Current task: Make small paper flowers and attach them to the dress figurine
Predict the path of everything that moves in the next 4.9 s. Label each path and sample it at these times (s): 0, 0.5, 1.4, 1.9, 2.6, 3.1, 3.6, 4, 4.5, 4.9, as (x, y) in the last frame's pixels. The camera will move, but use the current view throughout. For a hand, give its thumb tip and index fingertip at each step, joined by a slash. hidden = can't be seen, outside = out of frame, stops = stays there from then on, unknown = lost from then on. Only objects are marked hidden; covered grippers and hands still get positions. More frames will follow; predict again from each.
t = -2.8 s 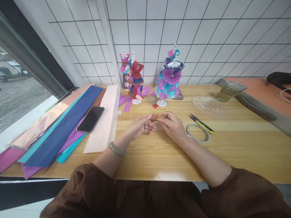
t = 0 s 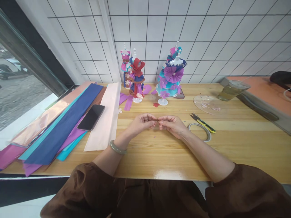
right hand: (161, 123)/(159, 120) (160, 124)/(158, 119) (160, 121)/(159, 121) (159, 120)/(159, 120) (160, 119)/(160, 119) (160, 119)/(160, 119) (160, 120)/(159, 120) (161, 119)/(160, 119) (159, 120)/(159, 120) (160, 120)/(160, 113)

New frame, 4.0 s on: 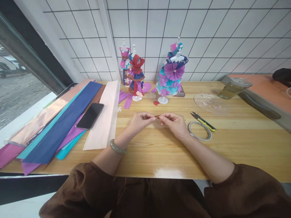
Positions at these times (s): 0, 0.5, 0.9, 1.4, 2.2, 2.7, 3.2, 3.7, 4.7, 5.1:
left hand: (157, 119)/(156, 119) (156, 119)/(154, 119) (156, 120)/(152, 115) (155, 121)/(155, 116) (155, 120)/(155, 111) (156, 118)/(155, 116) (156, 119)/(155, 117) (156, 120)/(158, 118) (155, 120)/(156, 119) (155, 120)/(155, 120)
right hand: (161, 118)/(160, 118) (159, 118)/(160, 118) (160, 119)/(160, 111) (159, 121)/(156, 120) (162, 117)/(160, 116) (159, 121)/(157, 117) (158, 122)/(156, 118) (160, 122)/(156, 120) (158, 123)/(155, 121) (158, 123)/(156, 119)

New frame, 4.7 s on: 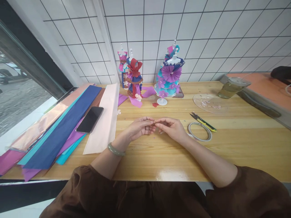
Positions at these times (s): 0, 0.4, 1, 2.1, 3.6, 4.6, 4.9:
small brown paper piece: (154, 123) (156, 122) (157, 121) (158, 121) (156, 120) (154, 117) (154, 116)
right hand: (157, 125)/(154, 123) (157, 125)/(155, 121) (159, 123)/(156, 121) (159, 124)/(156, 119) (168, 114)/(165, 109) (163, 122)/(159, 121) (158, 129)/(153, 128)

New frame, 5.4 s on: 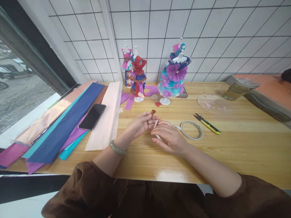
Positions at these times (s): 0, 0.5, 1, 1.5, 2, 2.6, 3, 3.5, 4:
small brown paper piece: (153, 113) (149, 110) (147, 109) (146, 107) (146, 106) (143, 104) (153, 115) stops
roll of white double-sided tape: (191, 130) (182, 128) (182, 128) (182, 128) (183, 128) (183, 129) (180, 128) (177, 128) (171, 128)
left hand: (152, 115)/(155, 115) (149, 113)/(149, 113) (146, 111)/(147, 112) (146, 111)/(146, 111) (146, 110)/(147, 110) (144, 109)/(143, 107) (153, 117)/(151, 118) stops
right hand: (154, 140)/(151, 136) (153, 144)/(148, 141) (164, 124)/(161, 123) (164, 121)/(162, 123) (165, 120)/(161, 121) (163, 124)/(159, 122) (162, 125)/(156, 124) (163, 125)/(161, 112) (162, 125)/(158, 121)

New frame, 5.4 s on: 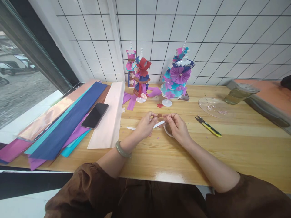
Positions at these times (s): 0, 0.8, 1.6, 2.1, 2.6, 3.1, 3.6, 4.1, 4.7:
small brown paper piece: (159, 116) (152, 113) (161, 116) (161, 116) (161, 116) (157, 113) (154, 110) (159, 115) (157, 113)
left hand: (158, 118)/(157, 118) (151, 116)/(150, 116) (160, 119)/(159, 119) (161, 118)/(159, 119) (160, 119)/(158, 119) (156, 115)/(155, 117) (153, 113)/(153, 114) (158, 117)/(157, 118) (156, 116)/(155, 117)
right hand: (168, 118)/(166, 118) (172, 115)/(170, 116) (164, 122)/(162, 123) (163, 123)/(161, 123) (167, 120)/(161, 119) (161, 125)/(158, 122) (161, 126)/(158, 126) (160, 126)/(158, 128) (159, 127)/(156, 125)

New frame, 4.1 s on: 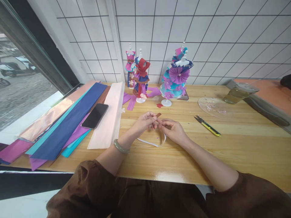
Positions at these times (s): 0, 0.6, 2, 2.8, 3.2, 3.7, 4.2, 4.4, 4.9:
left hand: (157, 117)/(156, 118) (155, 116)/(154, 117) (156, 117)/(154, 118) (161, 121)/(161, 121) (160, 121)/(162, 122) (160, 120)/(162, 122) stops
right hand: (160, 126)/(157, 127) (159, 126)/(156, 125) (162, 123)/(159, 125) (162, 122)/(161, 122) (162, 122)/(161, 122) (161, 122)/(160, 121) (161, 122)/(160, 116) (161, 123)/(159, 121) (162, 123)/(159, 121)

